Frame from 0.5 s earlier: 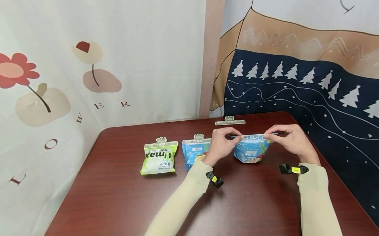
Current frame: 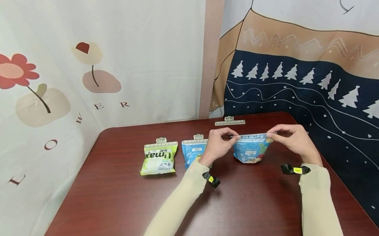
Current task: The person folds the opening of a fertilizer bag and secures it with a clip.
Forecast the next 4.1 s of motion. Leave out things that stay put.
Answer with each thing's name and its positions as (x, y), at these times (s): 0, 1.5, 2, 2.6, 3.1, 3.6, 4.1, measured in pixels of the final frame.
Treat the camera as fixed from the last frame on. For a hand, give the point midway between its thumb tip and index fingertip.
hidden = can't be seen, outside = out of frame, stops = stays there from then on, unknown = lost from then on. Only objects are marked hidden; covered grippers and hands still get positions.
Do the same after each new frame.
left hand: (236, 137) (232, 133) (231, 122) (227, 119) stops

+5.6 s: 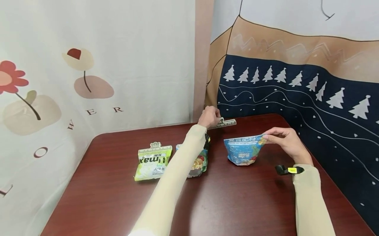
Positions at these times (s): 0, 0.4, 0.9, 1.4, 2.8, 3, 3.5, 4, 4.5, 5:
wide clip with crown-shaped handle: (221, 123) (219, 123) (220, 123) (222, 125) (237, 133) (239, 134) (246, 137) (250, 136) stops
left hand: (213, 119) (211, 120) (211, 120) (213, 121) (228, 132) (231, 132) (237, 134) (243, 134) (246, 135) (245, 136)

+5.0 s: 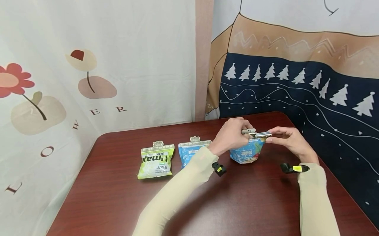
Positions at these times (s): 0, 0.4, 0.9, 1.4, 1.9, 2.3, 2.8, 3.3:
blue fertilizer bag: (248, 149) (248, 149) (247, 150) (246, 151) (243, 155) (240, 155) stops
wide clip with crown-shaped handle: (251, 134) (249, 135) (248, 135) (247, 134) (242, 134) (238, 134) (235, 136) (233, 138)
left hand: (247, 135) (239, 136) (228, 140) (225, 137) (221, 137) (218, 139) (215, 139) (215, 142)
right hand: (262, 137) (261, 137) (261, 137) (262, 136) (257, 137) (250, 135) (246, 137) (244, 140)

